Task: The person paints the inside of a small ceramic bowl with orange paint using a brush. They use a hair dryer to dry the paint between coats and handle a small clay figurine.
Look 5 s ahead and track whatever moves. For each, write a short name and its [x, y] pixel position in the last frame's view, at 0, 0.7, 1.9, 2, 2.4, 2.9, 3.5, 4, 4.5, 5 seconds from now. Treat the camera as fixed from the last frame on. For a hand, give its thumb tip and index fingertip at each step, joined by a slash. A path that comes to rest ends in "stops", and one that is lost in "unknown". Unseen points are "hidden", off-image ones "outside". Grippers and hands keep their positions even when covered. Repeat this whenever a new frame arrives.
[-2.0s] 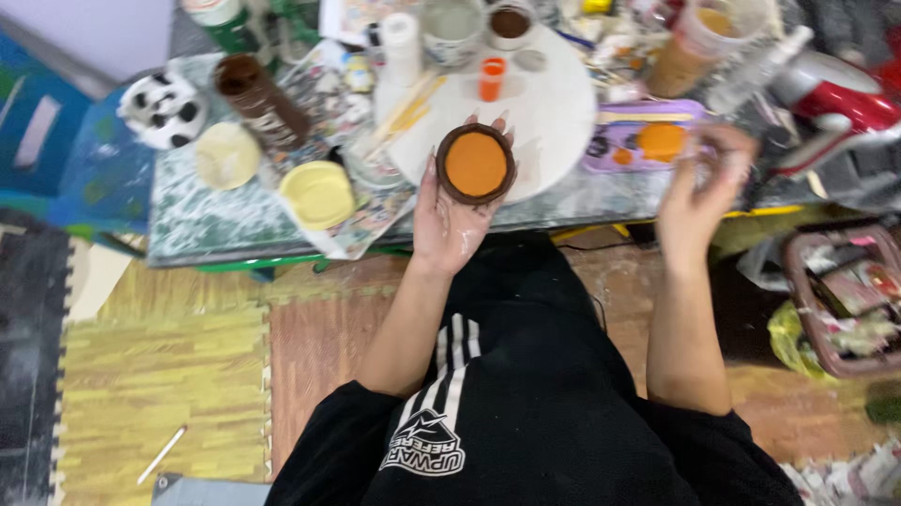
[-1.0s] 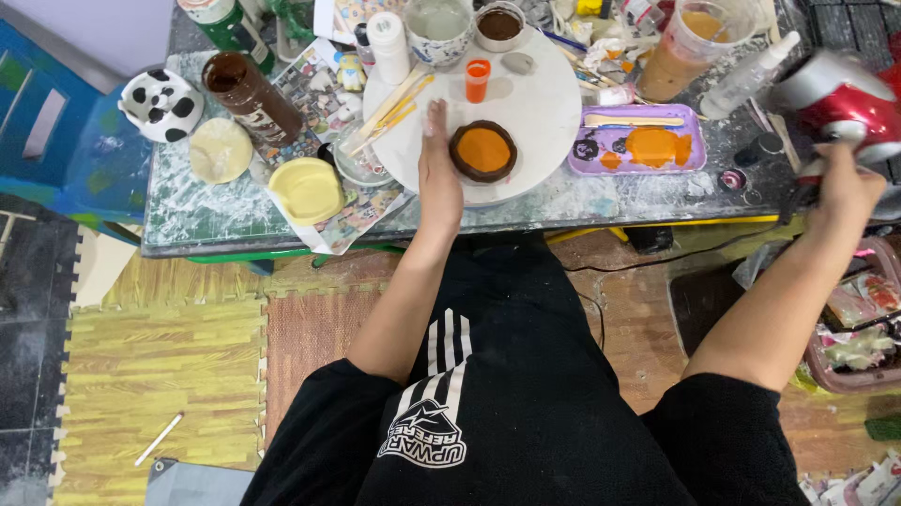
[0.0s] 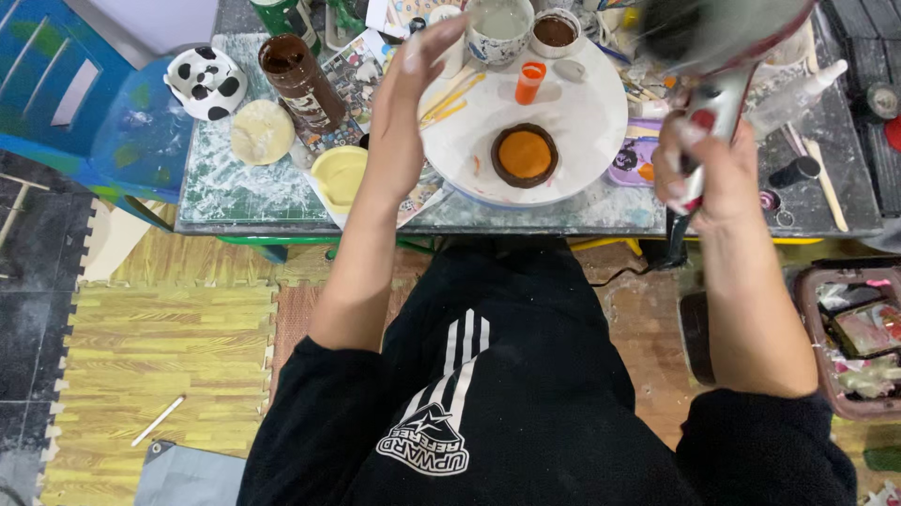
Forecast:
red and silver hair dryer: [725, 35] [630, 39] [572, 80] [582, 71] [548, 52] [597, 67] [595, 81] [549, 57] [615, 62] [556, 57]
left hand: [408, 63]/[451, 30] [621, 73]/outside [573, 150]/[537, 37] [579, 144]/[548, 33] [546, 113]/[513, 0] [589, 127]/[554, 17] [589, 150]/[557, 35] [544, 118]/[511, 6] [599, 133]/[578, 20] [547, 119]/[517, 3]
right hand: [683, 139]/[678, 125] [695, 71]/outside [630, 129]/[652, 74] [643, 120]/[661, 64] [608, 97]/[627, 41] [651, 107]/[676, 55] [653, 126]/[673, 68] [609, 92]/[629, 44] [667, 118]/[692, 57] [613, 94]/[632, 42]

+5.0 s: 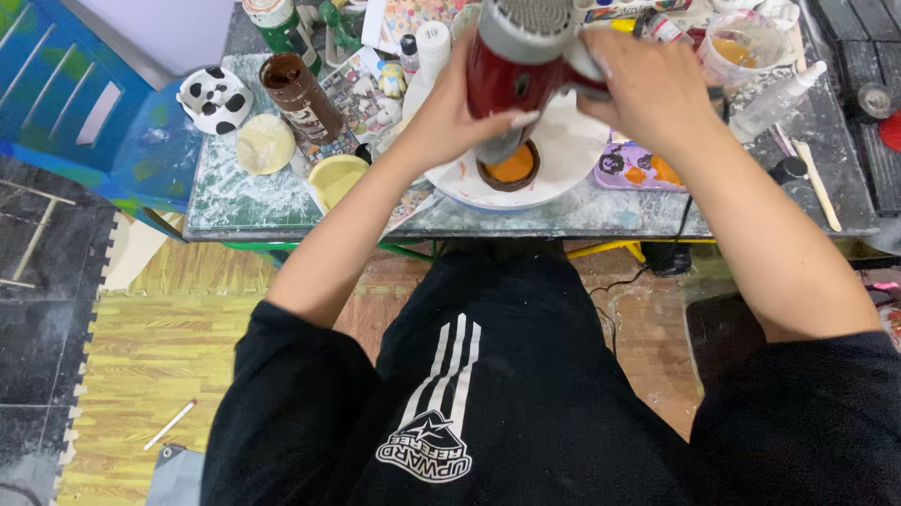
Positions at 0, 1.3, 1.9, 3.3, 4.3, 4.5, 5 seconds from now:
small brown bowl with orange inside: [508, 164] [508, 164] [508, 164] [535, 170] [503, 168] stops
red and silver hair dryer: [518, 63] [622, 69] outside [852, 108] stops
blue-handled paintbrush: hidden hidden hidden hidden [790, 14] [803, 4] outside
crumpled white tissue with orange stains: hidden hidden [636, 76] [636, 76] [636, 76] [636, 76] [651, 63]
left hand: [518, 123]/[483, 14] [561, 119]/[540, 19] [517, 205]/[467, 114] [542, 211]/[491, 144] [627, 161]/[625, 98] [688, 128]/[680, 94] [668, 105]/[648, 72]
right hand: [581, 97]/[594, 47] [672, 130]/[695, 59] [896, 179]/[895, 182] [629, 175]/[646, 139] [890, 7]/[895, 8] outside/[881, 4] outside/[885, 5]

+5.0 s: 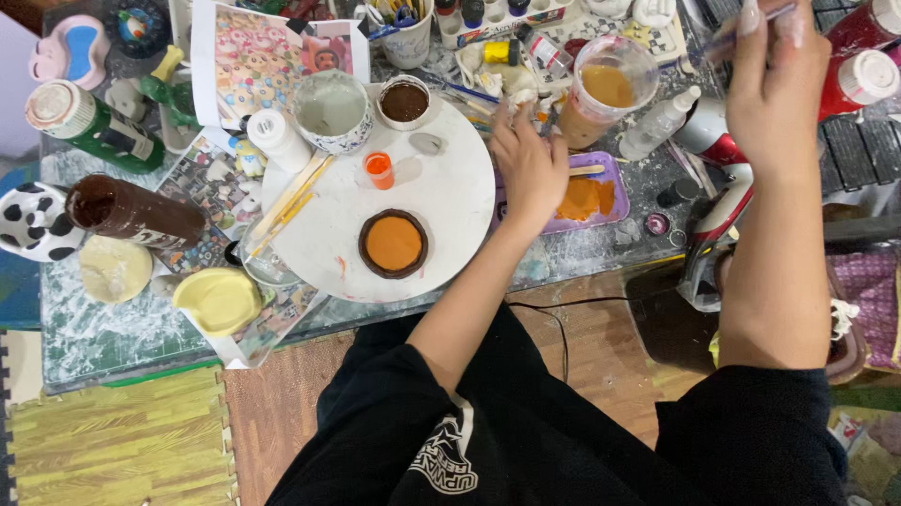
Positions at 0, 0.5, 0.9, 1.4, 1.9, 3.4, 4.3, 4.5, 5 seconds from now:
blue-handled paintbrush: [739, 31] [704, 90] [650, 180] [630, 197] [674, 222] [670, 240] [710, 222] [707, 229] [715, 240]
crumpled white tissue with orange stains: [527, 101] [535, 99] [542, 125] [533, 132] [508, 119] [522, 130] [562, 206] [572, 210] [545, 146]
left hand: [555, 141]/[526, 110] [532, 129]/[523, 111] [542, 163]/[520, 129] [526, 169]/[525, 145] [501, 152]/[505, 136] [513, 163]/[492, 128] [527, 173]/[526, 141] [569, 208]/[571, 190] [557, 216]/[562, 168]
right hand: [756, 21]/[740, 39] [780, 96]/[769, 108] [713, 192]/[706, 201] [683, 212]/[685, 220] [711, 239]/[712, 242] [694, 269]/[721, 277] [768, 270]/[757, 260] [764, 275]/[749, 266] [775, 282]/[759, 275]

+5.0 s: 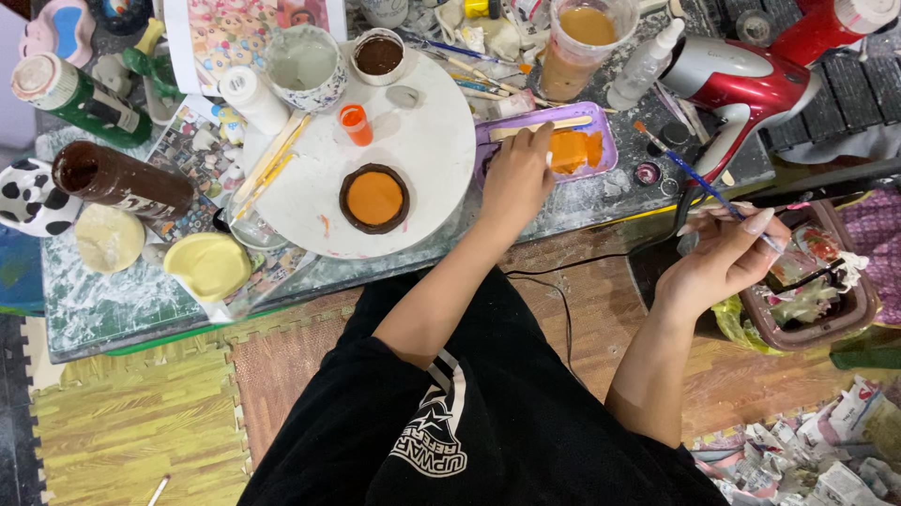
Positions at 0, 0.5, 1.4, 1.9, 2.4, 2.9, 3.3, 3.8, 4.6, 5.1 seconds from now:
blue-handled paintbrush: [704, 184] [684, 170] [592, 155] [592, 158] [623, 159] [605, 174] [616, 167] [612, 185] [599, 156] [634, 172]
crumpled white tissue with orange stains: [527, 97] [497, 32] [492, 71] stops
left hand: [544, 173]/[547, 122] [521, 79]/[519, 26] [525, 162]/[522, 132] [527, 170]/[525, 134] [514, 187]/[514, 151] [524, 213]/[473, 152] [522, 214]/[475, 153] [519, 214]/[474, 157] stops
right hand: [764, 222]/[749, 217] [721, 198]/[715, 202] [609, 164]/[606, 165] [618, 167]/[611, 169] [666, 170]/[652, 171] [622, 166]/[615, 173] [638, 167]/[628, 174] [624, 176]/[620, 186] [615, 161]/[611, 169] [664, 156]/[656, 166]

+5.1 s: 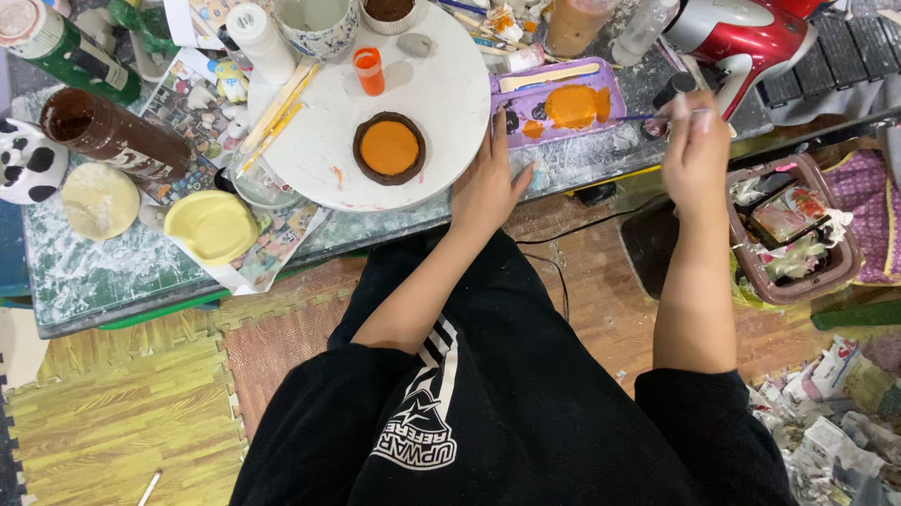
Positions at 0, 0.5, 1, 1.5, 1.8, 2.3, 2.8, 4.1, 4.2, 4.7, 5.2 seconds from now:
blue-handled paintbrush: [650, 117] [629, 118] [655, 96] [638, 100] [609, 112] [640, 106] [639, 124] [658, 126] [658, 123] [665, 115] [653, 125]
left hand: [534, 164]/[495, 110] [533, 164]/[497, 108] [532, 169]/[505, 112] [528, 166]/[506, 116] [541, 207]/[537, 151] [399, 189]/[434, 148] [311, 177]/[303, 161] [373, 277]/[375, 258] [386, 303]/[390, 281] [366, 305]/[362, 298] [385, 246]/[365, 208]
right hand: [681, 98]/[673, 110] [647, 99]/[642, 114] [697, 73]/[685, 87] [653, 88]/[646, 93] [637, 109]/[632, 116] [689, 106]/[673, 108] [670, 129]/[652, 130] [701, 142]/[684, 145] [705, 145]/[689, 141] [712, 137]/[687, 127] [688, 135]/[679, 131]

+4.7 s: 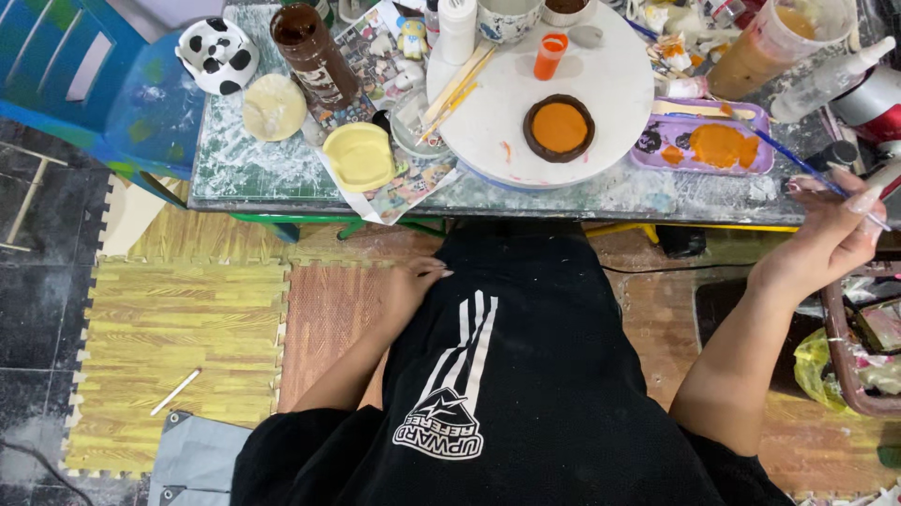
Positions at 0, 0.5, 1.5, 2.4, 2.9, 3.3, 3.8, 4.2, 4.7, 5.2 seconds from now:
small brown bowl with orange inside: [559, 128] [559, 128] [571, 131] [577, 166] [575, 166] [575, 167] [575, 166] [572, 168] [564, 159] [563, 163]
blue-handled paintbrush: [814, 173] [795, 180] [754, 225] [685, 234] [711, 225] [687, 208] [682, 232] [660, 229] [659, 256] [687, 237]
left hand: [443, 273]/[440, 265] [511, 215]/[507, 174] [591, 174]/[526, 82] [593, 212]/[544, 134] [591, 209]/[550, 132] [592, 209]/[552, 134] [590, 211]/[547, 134] [586, 210]/[538, 130] [581, 200]/[530, 116] [581, 206]/[525, 121]
right hand: [862, 206]/[833, 191] [832, 199]/[820, 193] [779, 243]/[781, 240] [721, 238]/[735, 239] [728, 214]/[736, 230] [721, 211]/[736, 217] [716, 228]/[736, 229] [686, 243]/[692, 248] [673, 252]/[673, 266] [699, 244]/[701, 262]

